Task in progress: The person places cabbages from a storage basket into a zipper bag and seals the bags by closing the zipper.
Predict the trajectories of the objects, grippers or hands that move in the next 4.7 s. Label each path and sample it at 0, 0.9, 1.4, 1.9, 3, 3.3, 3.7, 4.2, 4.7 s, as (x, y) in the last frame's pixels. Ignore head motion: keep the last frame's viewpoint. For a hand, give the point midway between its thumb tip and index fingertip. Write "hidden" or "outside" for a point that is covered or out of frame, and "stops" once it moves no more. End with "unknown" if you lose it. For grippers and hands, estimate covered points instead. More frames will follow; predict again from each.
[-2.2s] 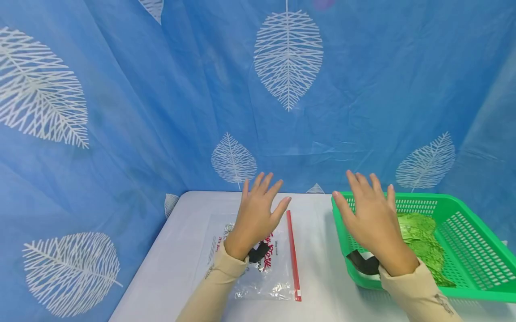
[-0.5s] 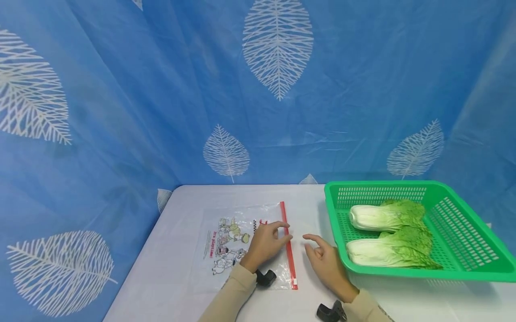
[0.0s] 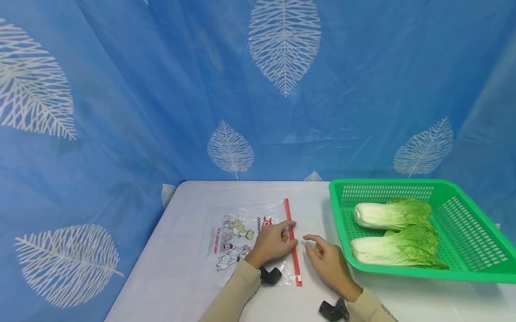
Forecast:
clear zipper bag with red seal: (250, 243) (249, 245) (250, 247) (255, 249) (258, 241) (260, 241) (261, 238) (257, 239) (254, 238)
left hand: (298, 233) (293, 238) (292, 240) (292, 237) (275, 216) (271, 216) (275, 220) (282, 225) (281, 224)
right hand: (306, 243) (299, 243) (296, 241) (300, 246) (305, 247) (304, 246) (303, 244) (303, 241) (304, 259)

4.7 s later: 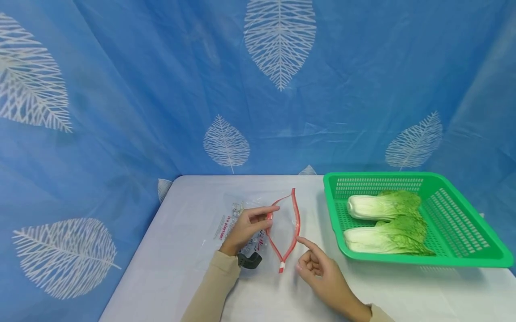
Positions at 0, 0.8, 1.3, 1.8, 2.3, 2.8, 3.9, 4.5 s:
napa cabbage: (387, 239) (387, 239) (387, 239) (386, 239) (386, 239) (383, 233) (344, 235) (306, 265)
right hand: (299, 250) (362, 216) (370, 224) (369, 234) (369, 234) (370, 222) (330, 206) (300, 231)

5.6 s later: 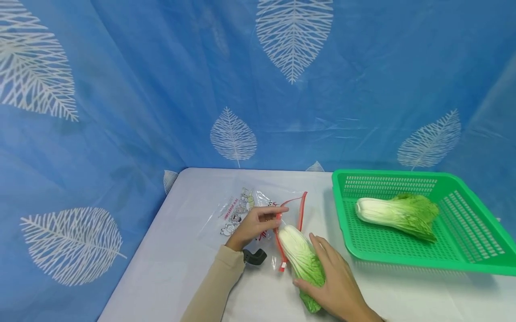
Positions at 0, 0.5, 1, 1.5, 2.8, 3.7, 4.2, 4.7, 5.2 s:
clear zipper bag with red seal: (256, 224) (256, 223) (254, 223) (252, 217) (246, 214) (246, 213) (252, 211) (252, 206) (250, 196)
napa cabbage: (305, 264) (305, 262) (306, 259) (302, 251) (285, 246) (285, 252) (287, 246) (287, 238) (282, 228)
left hand: (286, 217) (287, 218) (287, 217) (284, 213) (285, 213) (286, 215) (288, 212) (288, 211) (282, 203)
right hand: (303, 256) (306, 266) (312, 260) (304, 255) (288, 240) (293, 246) (298, 241) (296, 229) (289, 216)

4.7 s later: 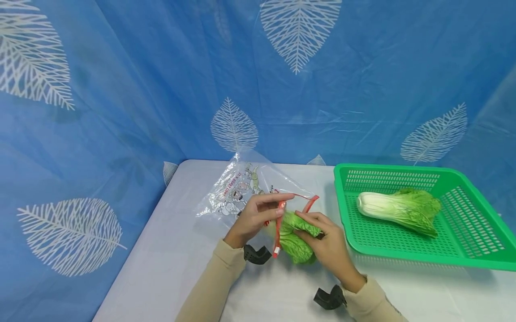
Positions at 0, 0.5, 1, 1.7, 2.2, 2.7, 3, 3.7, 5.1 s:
clear zipper bag with red seal: (254, 200) (251, 190) (244, 196) (239, 213) (242, 207) (246, 209) (271, 209) (285, 183) (262, 220)
napa cabbage: (289, 233) (283, 222) (278, 226) (274, 229) (280, 216) (284, 223) (287, 219) (289, 189) (246, 220)
left hand: (290, 205) (284, 197) (288, 200) (286, 197) (251, 181) (256, 181) (258, 181) (253, 153) (272, 193)
right hand: (297, 224) (291, 210) (282, 217) (277, 220) (310, 202) (298, 218) (304, 213) unknown

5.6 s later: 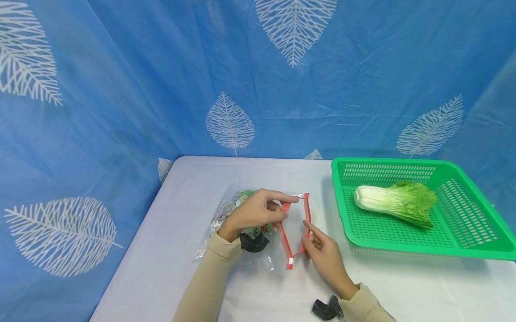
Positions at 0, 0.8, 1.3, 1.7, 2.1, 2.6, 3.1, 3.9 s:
napa cabbage: (396, 201) (396, 201) (396, 201) (392, 199) (390, 197) (393, 192) (380, 187) (318, 256)
right hand: (304, 229) (357, 204) (383, 180) (378, 189) (375, 187) (378, 180) (372, 175) (321, 217)

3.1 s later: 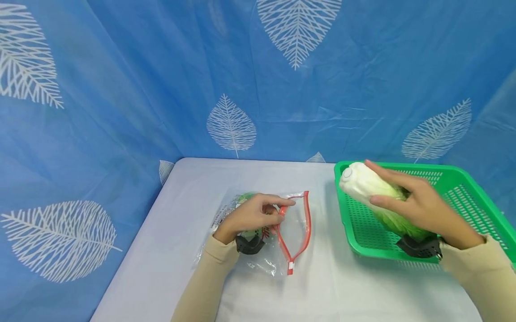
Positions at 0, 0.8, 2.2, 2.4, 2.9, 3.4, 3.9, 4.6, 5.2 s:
napa cabbage: (385, 199) (319, 270) (310, 267) (306, 262) (303, 262) (304, 261) (305, 261) (288, 253) (287, 248)
right hand: (375, 181) (323, 224) (291, 251) (300, 254) (315, 263) (313, 262) (312, 264) (290, 242) (287, 242)

